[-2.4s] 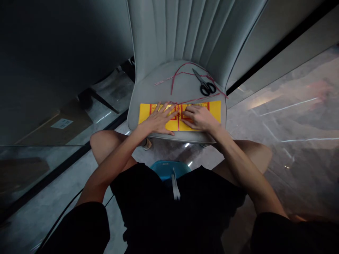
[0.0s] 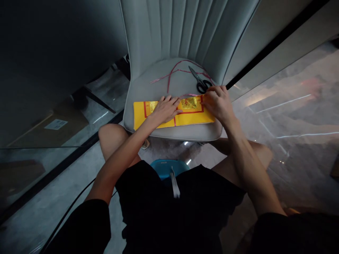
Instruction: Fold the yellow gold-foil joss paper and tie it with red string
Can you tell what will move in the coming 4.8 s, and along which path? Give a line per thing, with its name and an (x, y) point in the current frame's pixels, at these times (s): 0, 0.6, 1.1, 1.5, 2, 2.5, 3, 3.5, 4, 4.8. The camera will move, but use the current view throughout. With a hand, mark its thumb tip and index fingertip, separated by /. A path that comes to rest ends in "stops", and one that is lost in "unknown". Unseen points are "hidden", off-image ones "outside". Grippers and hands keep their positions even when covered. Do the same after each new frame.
left hand: (181, 110)/(181, 100) (178, 109)/(179, 100) (182, 111)/(184, 102) (185, 115)/(184, 104) (182, 116)/(183, 105) (180, 118)/(185, 107) (182, 120)/(185, 107) (182, 120)/(183, 108) (179, 122)/(187, 114) (178, 122)/(182, 110)
right hand: (201, 100)/(198, 94) (192, 115)/(181, 104) (194, 118)/(183, 106) (204, 113)/(197, 98) (199, 116)/(190, 106) (197, 119)/(186, 111) (200, 119)/(187, 113) (198, 121)/(187, 116) (197, 122)/(185, 118) (200, 118)/(193, 105)

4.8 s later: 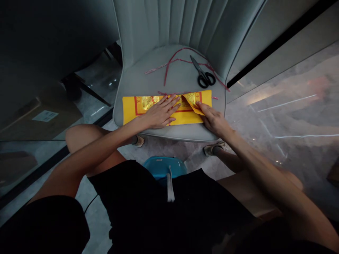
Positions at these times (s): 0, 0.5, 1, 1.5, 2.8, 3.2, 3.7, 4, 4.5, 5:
left hand: (176, 119)/(181, 106) (181, 116)/(184, 103) (180, 119)/(182, 101) (181, 126)/(182, 100) (179, 123)/(182, 100) (179, 122)/(183, 101) (179, 122)/(183, 100) (180, 122)/(183, 100) stops
right hand: (200, 116)/(193, 101) (200, 115)/(189, 103) (196, 119)/(184, 112) (196, 120)/(183, 113) (196, 121)/(181, 115) stops

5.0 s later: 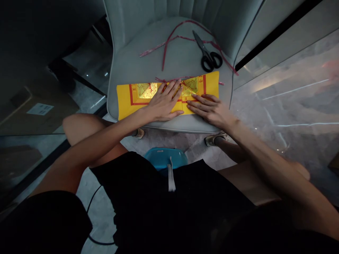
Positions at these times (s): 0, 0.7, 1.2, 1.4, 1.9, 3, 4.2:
right hand: (197, 112)/(182, 107) (196, 112)/(182, 106) (196, 111)/(182, 106) (197, 111)/(182, 107) (197, 112)/(183, 106) (197, 112)/(183, 106) (212, 113)/(201, 103)

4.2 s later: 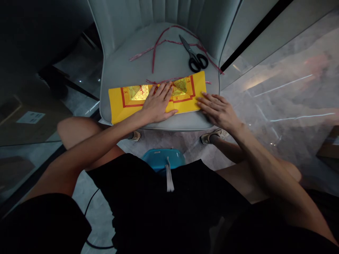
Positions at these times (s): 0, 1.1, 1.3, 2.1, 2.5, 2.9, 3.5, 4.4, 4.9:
right hand: (203, 111)/(192, 102) (192, 107)/(201, 109) (190, 102)/(199, 104) (175, 130)/(177, 104) (180, 129)/(180, 104) (183, 131)/(182, 105) (187, 131)/(189, 104) (213, 124)/(216, 102) (170, 120)/(171, 98)

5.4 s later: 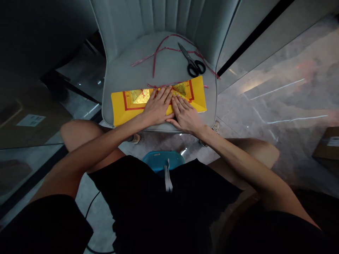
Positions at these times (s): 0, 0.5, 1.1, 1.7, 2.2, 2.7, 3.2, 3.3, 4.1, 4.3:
left hand: (175, 112)/(174, 90) (176, 112)/(174, 91) (176, 113)/(174, 90) (174, 113)/(180, 104) stops
right hand: (165, 120)/(167, 98) (168, 121)/(171, 99) (177, 123)/(179, 101) (178, 123)/(179, 103) (181, 123)/(181, 103) (187, 125)/(187, 106) (198, 128)/(196, 110) (198, 128)/(196, 110) (197, 109)/(195, 110) (195, 103)/(196, 108)

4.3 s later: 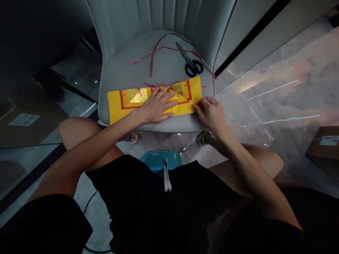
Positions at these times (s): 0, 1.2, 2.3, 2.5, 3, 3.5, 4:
left hand: (172, 114)/(178, 105) (172, 114)/(179, 103) (151, 92)/(151, 94) (145, 99)/(147, 91) (140, 107)/(135, 103) (151, 108)/(162, 101) (132, 110)/(137, 110)
right hand: (193, 103)/(193, 108) (194, 101)/(203, 107) (166, 105)/(160, 94) (160, 118)/(153, 101) stops

